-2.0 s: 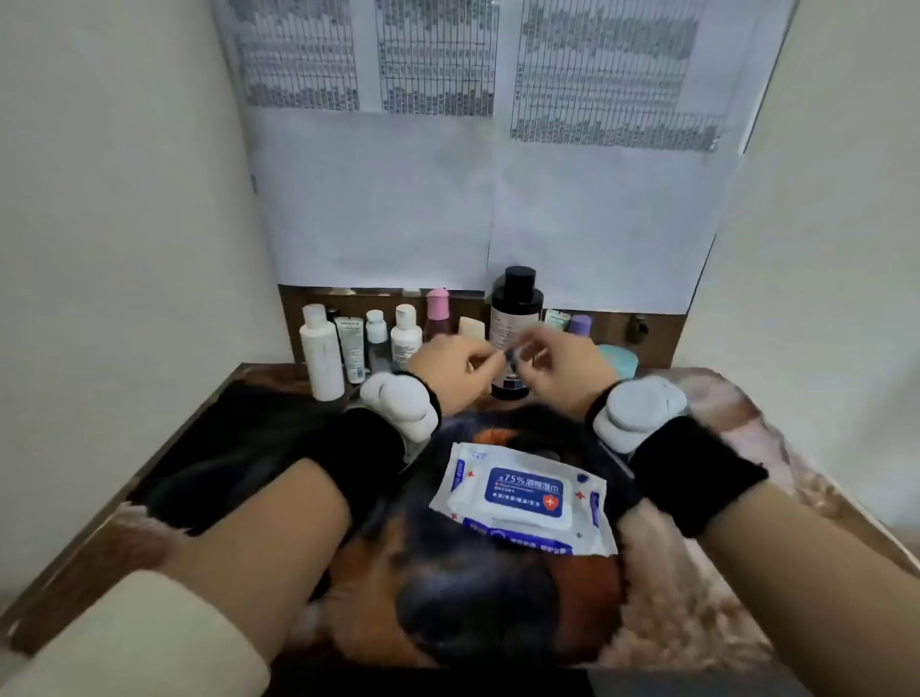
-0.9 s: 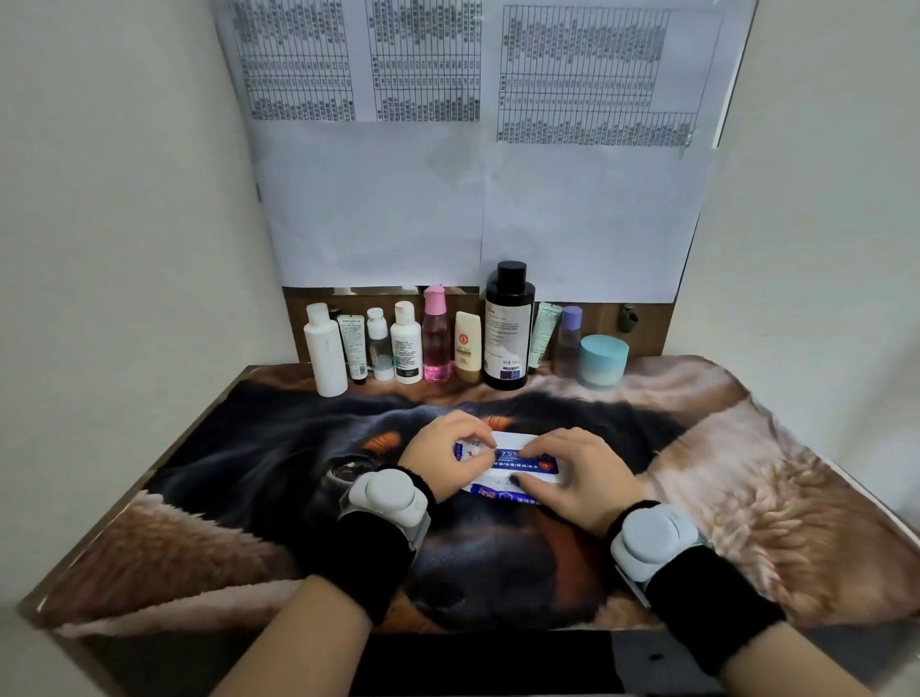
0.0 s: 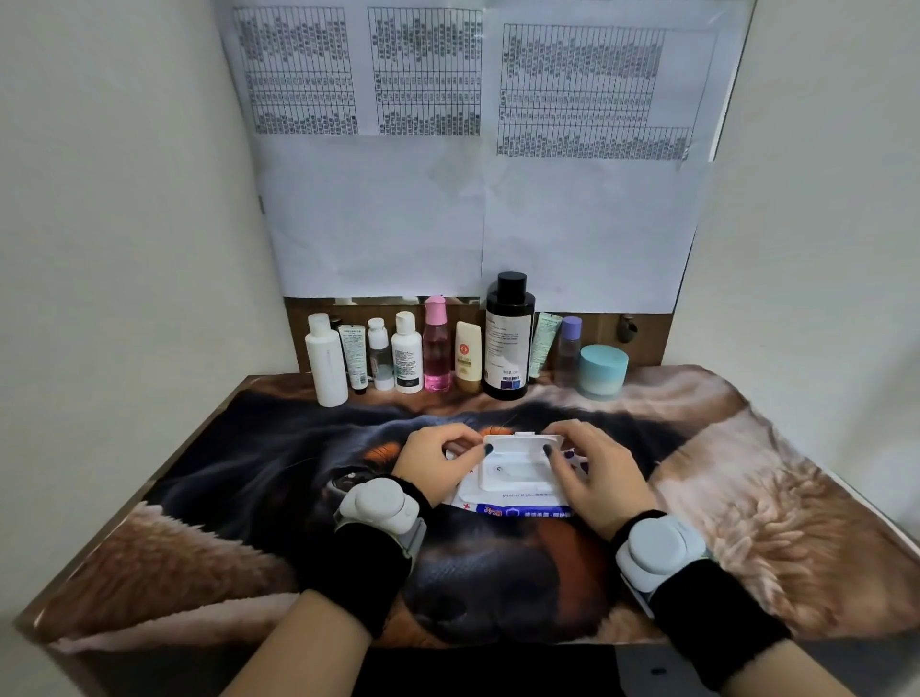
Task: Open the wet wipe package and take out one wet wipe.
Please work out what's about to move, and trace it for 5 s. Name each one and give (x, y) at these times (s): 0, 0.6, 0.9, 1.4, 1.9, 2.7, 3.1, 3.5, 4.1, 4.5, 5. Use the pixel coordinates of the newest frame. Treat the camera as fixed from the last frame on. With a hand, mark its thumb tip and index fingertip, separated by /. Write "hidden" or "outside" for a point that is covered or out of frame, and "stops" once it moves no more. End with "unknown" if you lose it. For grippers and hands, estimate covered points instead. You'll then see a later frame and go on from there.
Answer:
white and blue wet wipe package: (513, 483) (493, 484) (483, 484) (482, 486) (493, 484) (504, 490) (505, 466) (503, 468) (514, 468) (513, 476) (497, 475)
white wet wipe: hidden hidden hidden hidden hidden hidden (491, 418) (528, 417) (524, 407) (518, 417) (486, 391)
left hand: (484, 447)/(482, 448) (465, 424)/(467, 432) (457, 418)/(460, 427) (461, 424)/(460, 434) (462, 429)/(462, 436) (469, 431)/(471, 437) (463, 430)/(474, 420) (457, 425)/(467, 417) (489, 456)/(501, 458) (510, 482)/(522, 468) (467, 382)/(474, 379)
right hand: (550, 451)/(543, 435) (518, 468)/(506, 467) (494, 468)/(485, 451) (492, 462)/(497, 458) (518, 448)/(517, 460) (507, 466)/(520, 448) (506, 399)/(507, 403) (536, 398)/(540, 396) (532, 386)/(530, 383) (515, 399)/(514, 399) (487, 380)/(489, 376)

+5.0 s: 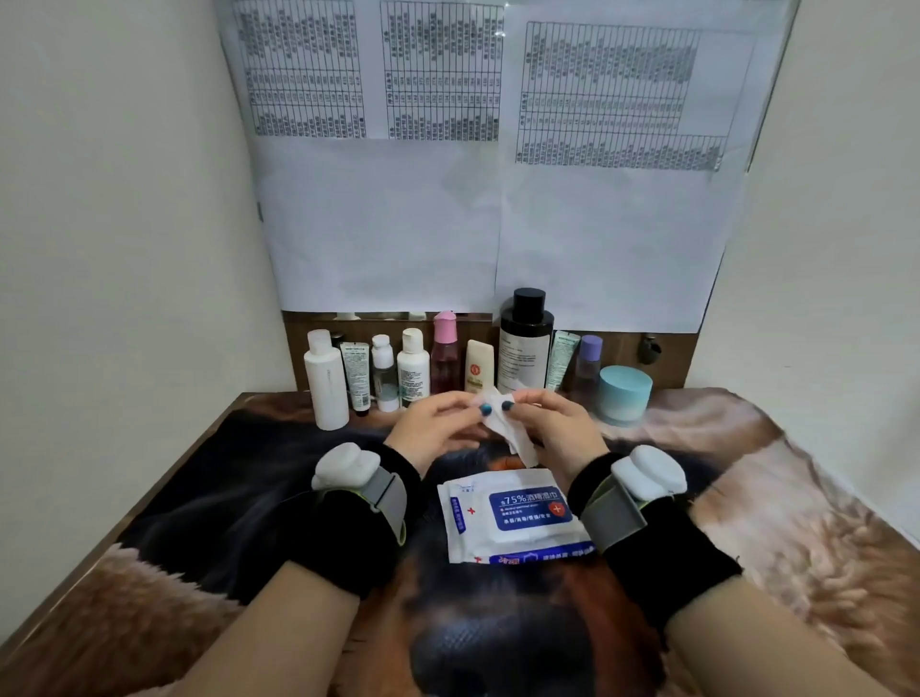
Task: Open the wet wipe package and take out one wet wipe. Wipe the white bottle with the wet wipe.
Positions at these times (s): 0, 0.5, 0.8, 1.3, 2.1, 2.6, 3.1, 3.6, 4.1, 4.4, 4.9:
white wet wipe: (503, 420) (488, 401) (486, 396) (477, 423) (514, 399) (497, 399) (510, 368) (486, 365) (497, 376) (492, 365) (509, 392)
tall white bottle: (326, 381) (326, 381) (326, 381) (326, 381) (324, 364) (334, 377) (475, 397) (466, 399) (475, 406) (480, 408) (491, 407)
left hand: (482, 410)/(489, 406) (449, 393)/(455, 388) (445, 384)/(449, 376) (438, 379)/(450, 374) (347, 356)/(296, 329) (357, 373)/(327, 368) (501, 396)/(472, 385) (489, 400)/(465, 393) (494, 401)/(470, 371) (491, 400)/(468, 376) (492, 403)/(480, 371)
right hand: (504, 408)/(507, 404) (509, 393)/(510, 386) (523, 397)/(522, 388) (479, 428)/(471, 421) (528, 384)/(518, 372) (517, 383)/(497, 373) (510, 381)/(484, 371) (483, 396)/(471, 381) (493, 395)/(480, 383) (504, 385)/(495, 364) (511, 380)/(492, 362)

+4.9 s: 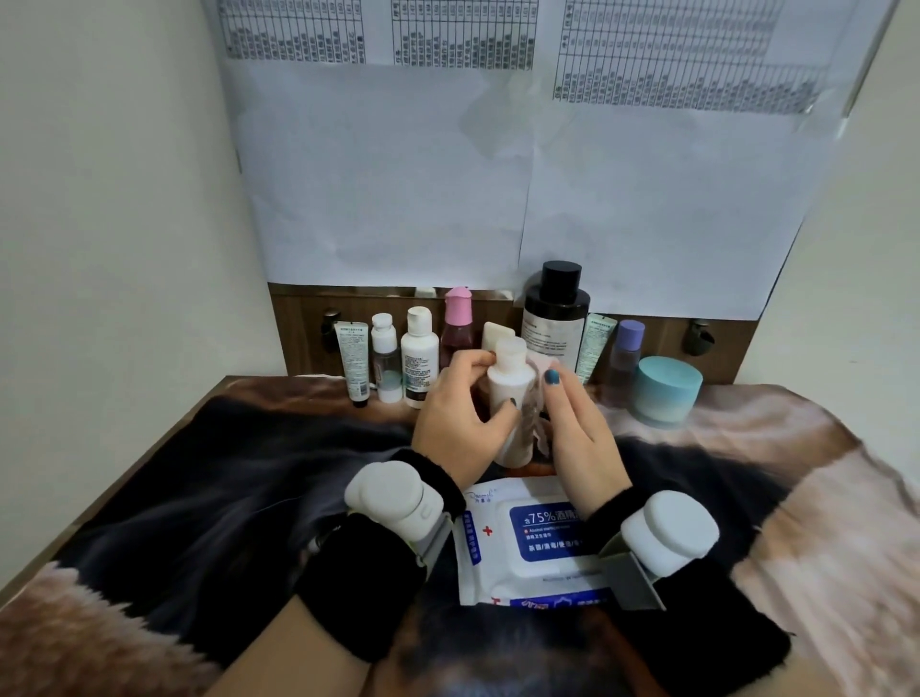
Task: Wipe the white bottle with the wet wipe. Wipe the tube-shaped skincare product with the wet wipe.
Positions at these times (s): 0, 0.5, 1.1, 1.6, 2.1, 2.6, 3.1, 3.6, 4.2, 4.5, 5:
white wet wipe: (539, 388) (552, 410) (531, 409) (552, 416) (517, 439) (504, 354) (534, 413) (521, 424) (524, 421) (522, 422) (516, 413)
tall white bottle: (512, 402) (522, 410) (489, 400) (519, 409) (493, 371) (469, 351) (440, 347) (277, 364) (270, 380) stops
green and white tube with black cap: (354, 362) (354, 362) (354, 362) (354, 362) (354, 362) (354, 362) (354, 362) (354, 362) (354, 362) (356, 359) (368, 347)
left hand: (516, 400)/(500, 360) (526, 401)/(520, 348) (509, 384)/(481, 362) (526, 384)/(523, 365) (495, 376)/(473, 326) (480, 356)/(470, 338) (449, 339)/(415, 302) (305, 360)/(263, 347) (341, 347)/(316, 303) (367, 381)/(316, 347) (376, 364)/(364, 361)
right hand: (542, 374)/(517, 350) (562, 366)/(526, 349) (562, 366)/(520, 388) (557, 362)/(512, 373) (530, 398)/(504, 403) (500, 392)/(482, 372) (545, 397)/(521, 385) (534, 405)/(514, 399) (533, 403)/(516, 395) (534, 402)/(514, 392) (529, 387)/(514, 375)

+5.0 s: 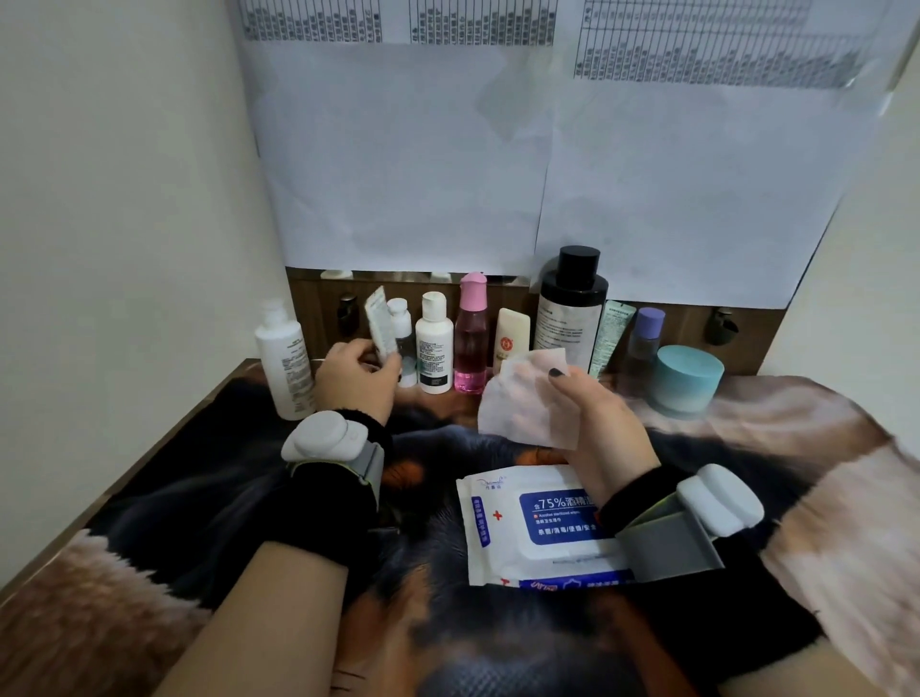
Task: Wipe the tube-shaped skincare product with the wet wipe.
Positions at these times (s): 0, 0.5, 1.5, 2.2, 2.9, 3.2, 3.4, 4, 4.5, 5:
white wet wipe: (529, 400) (533, 335) (574, 359) (544, 365) (525, 342) (525, 416) (541, 412) (538, 350) (546, 401) (537, 405)
green and white tube with black cap: (381, 329) (508, 327) (550, 400) (517, 340) (498, 352) (495, 348) (498, 346) (502, 355) (422, 336) (354, 356)
left hand: (390, 349)/(379, 345) (525, 387)/(514, 397) (544, 418)/(547, 435) (518, 388)/(510, 362) (529, 418)/(534, 403) (504, 378)/(511, 364) (507, 378)/(511, 360) (519, 387)/(516, 376) (446, 355)/(428, 347) (365, 387)/(344, 383)
right hand: (543, 373)/(528, 361) (512, 380)/(498, 351) (546, 375)/(552, 341) (531, 377)/(518, 342) (514, 381)/(500, 378) (542, 381)/(521, 387) (542, 383)/(524, 377) (520, 376)/(510, 336) (563, 375)/(547, 389) (554, 381)/(535, 391)

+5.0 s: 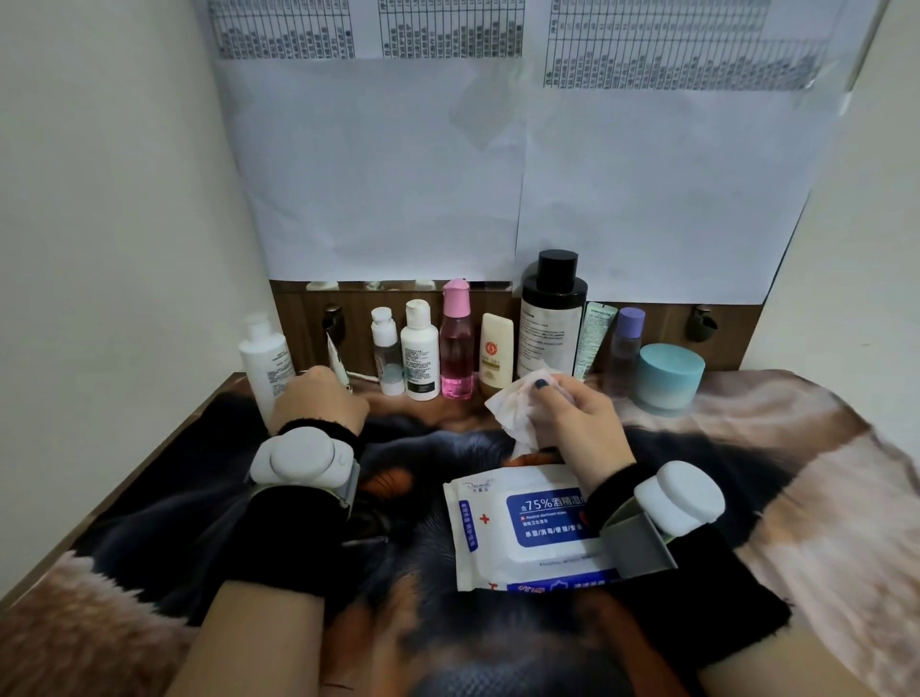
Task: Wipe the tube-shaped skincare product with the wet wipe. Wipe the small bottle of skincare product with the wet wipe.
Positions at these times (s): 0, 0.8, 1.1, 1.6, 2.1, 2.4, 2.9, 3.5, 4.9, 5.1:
white wet wipe: (522, 408) (523, 405) (524, 402) (529, 397) (520, 359) (527, 377) (533, 377) (531, 385) (518, 408) (523, 409)
small clear bottle with white cap: (387, 351) (387, 351) (392, 324) (402, 351) (508, 400) (507, 396) (509, 397) (511, 400) (496, 375) (505, 377)
left hand: (352, 396)/(331, 393) (382, 336)/(370, 307) (387, 325)/(378, 297) (389, 327)/(384, 317) (500, 371)/(502, 333) (502, 384)/(494, 354) (500, 384)/(495, 349) (490, 378)/(491, 368) (505, 374)/(496, 354) (508, 378)/(499, 345)
right hand: (537, 384)/(520, 394) (544, 378)/(522, 386) (548, 378)/(523, 384) (548, 374)/(523, 381) (519, 371)/(494, 355) (529, 371)/(500, 371) (535, 366)/(504, 372) (523, 381)/(501, 396) (532, 372)/(510, 398) (535, 374)/(518, 403)

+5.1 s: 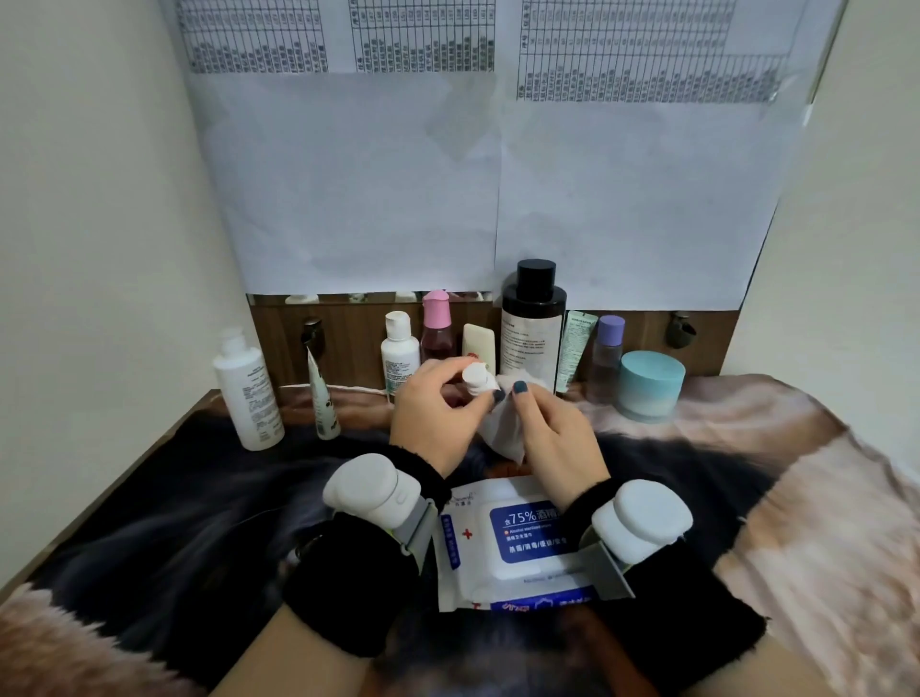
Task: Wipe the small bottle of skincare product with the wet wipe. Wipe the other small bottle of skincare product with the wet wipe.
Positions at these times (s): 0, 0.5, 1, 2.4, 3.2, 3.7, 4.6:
white wet wipe: (505, 420) (523, 430) (484, 404) (532, 410) (521, 404) (517, 400) (505, 381)
small clear bottle with white cap: (483, 388) (503, 387) (458, 368) (385, 357) hidden hidden (354, 393)
small white bottle with black label: (400, 355) (400, 355) (400, 355) (400, 355) (400, 355) (418, 377) (486, 399)
left hand: (489, 389)/(479, 356) (493, 378)/(487, 344) (468, 366)/(457, 354) (397, 353)/(379, 337) (405, 349)/(388, 327) (401, 330)/(400, 332) (478, 366)/(473, 339)
right hand: (516, 384)/(499, 414) (548, 376)/(535, 423) (498, 387)/(477, 365) (546, 384)/(532, 397) (545, 369)/(524, 369) (535, 389)/(527, 380) (498, 387)/(482, 359)

